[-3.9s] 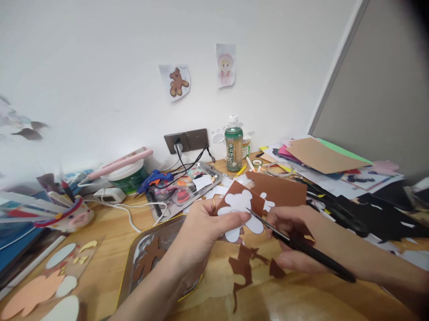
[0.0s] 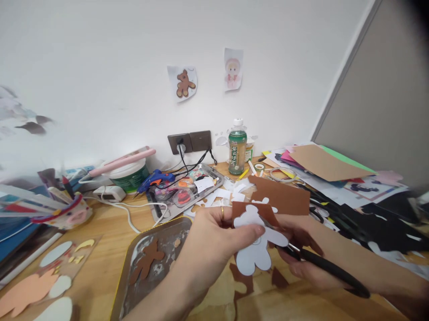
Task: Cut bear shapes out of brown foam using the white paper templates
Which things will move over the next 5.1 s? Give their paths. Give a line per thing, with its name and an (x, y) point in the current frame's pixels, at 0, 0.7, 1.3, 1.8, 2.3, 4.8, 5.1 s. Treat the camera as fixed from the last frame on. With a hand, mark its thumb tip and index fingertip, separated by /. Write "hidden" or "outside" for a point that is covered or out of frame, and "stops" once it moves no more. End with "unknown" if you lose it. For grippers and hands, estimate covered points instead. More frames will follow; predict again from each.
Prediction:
white paper bear template with brown foam backing: (255, 236) (255, 239) (258, 238) (259, 237) (259, 236) (265, 248) (272, 251)
left hand: (267, 228)/(269, 230) (266, 225)/(267, 230) (267, 221)/(272, 232) (265, 221)/(269, 232) (260, 214)/(261, 215) (265, 222)/(263, 233) (266, 221)/(265, 234)
right hand: (281, 263)/(265, 247) (274, 263)/(272, 254) (269, 254)/(266, 251) (272, 253)/(263, 245) (266, 251)/(258, 245) (273, 260)/(266, 246) (266, 261)/(264, 247)

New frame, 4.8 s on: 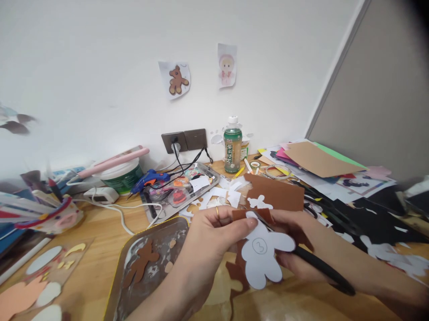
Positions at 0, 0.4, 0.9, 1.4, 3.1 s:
black-handled scissors: (302, 252) (301, 252) (301, 252) (301, 256) (300, 244)
white paper bear template with brown foam backing: (259, 246) (266, 249) (270, 251) (269, 256) (276, 244)
left hand: (260, 219)/(258, 231) (260, 218)/(259, 232) (260, 221)/(255, 229) (257, 224)/(251, 233) (255, 212)/(251, 222)
right hand: (268, 257)/(261, 243) (262, 258)/(259, 244) (269, 262)/(261, 246) (270, 277)/(252, 242) (262, 248)/(269, 248)

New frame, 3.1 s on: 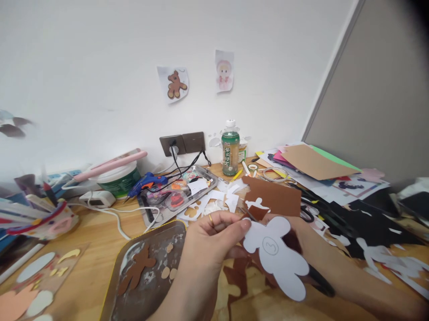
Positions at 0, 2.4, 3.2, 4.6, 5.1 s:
black-handled scissors: (296, 247) (294, 255) (290, 256) (294, 255) hidden
white paper bear template with brown foam backing: (271, 248) (251, 253) (237, 243) stops
right hand: (258, 252)/(266, 251) (273, 263)/(264, 253) (264, 259)/(261, 253) (267, 260)/(262, 255) unknown

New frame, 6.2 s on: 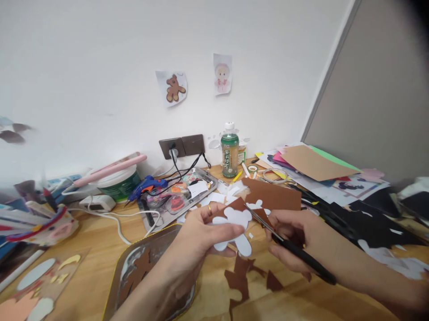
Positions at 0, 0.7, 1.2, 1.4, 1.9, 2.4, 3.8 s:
black-handled scissors: (293, 248) (273, 261) (279, 269) (278, 268) (279, 265) (288, 262) (287, 261)
white paper bear template with brown foam backing: (232, 227) (216, 219) (221, 226) (221, 227) (221, 227) (222, 221) (223, 208)
left hand: (249, 223)/(240, 213) (237, 217)/(229, 211) (246, 221)/(237, 212) (247, 220)/(240, 214) (249, 218)/(241, 210) (247, 218)/(236, 201) (246, 217)/(239, 212)
right hand: (268, 246)/(279, 248) (246, 264)/(251, 256) (246, 266)/(245, 250) (247, 264)/(245, 248) (247, 261)/(245, 246) (253, 264)/(256, 255) (252, 267)/(250, 251)

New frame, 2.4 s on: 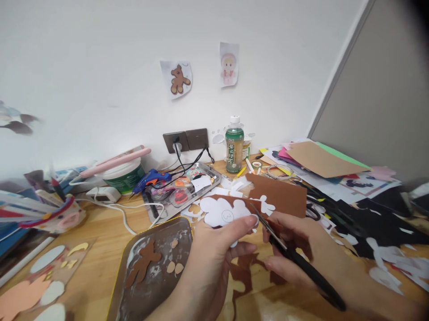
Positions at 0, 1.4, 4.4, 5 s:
white paper bear template with brown foam backing: (228, 215) (229, 201) (243, 201) (237, 218)
left hand: (254, 212)/(242, 195) (253, 211)/(245, 206) (259, 219)/(259, 215) (266, 226)/(259, 213)
right hand: (259, 258)/(261, 249) (258, 261)/(256, 245) (268, 277)/(254, 245) (268, 273)/(265, 250)

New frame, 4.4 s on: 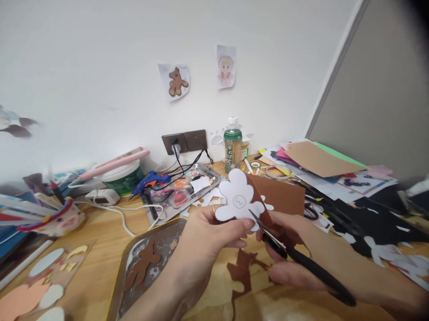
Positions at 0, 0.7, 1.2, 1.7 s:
white paper bear template with brown foam backing: (241, 202) (234, 218) (235, 221) (234, 224)
left hand: (256, 219)/(256, 214) (263, 226)/(257, 212) (257, 218)/(249, 209) (257, 216)/(252, 213)
right hand: (265, 275)/(252, 245) (265, 272)/(262, 249) unknown

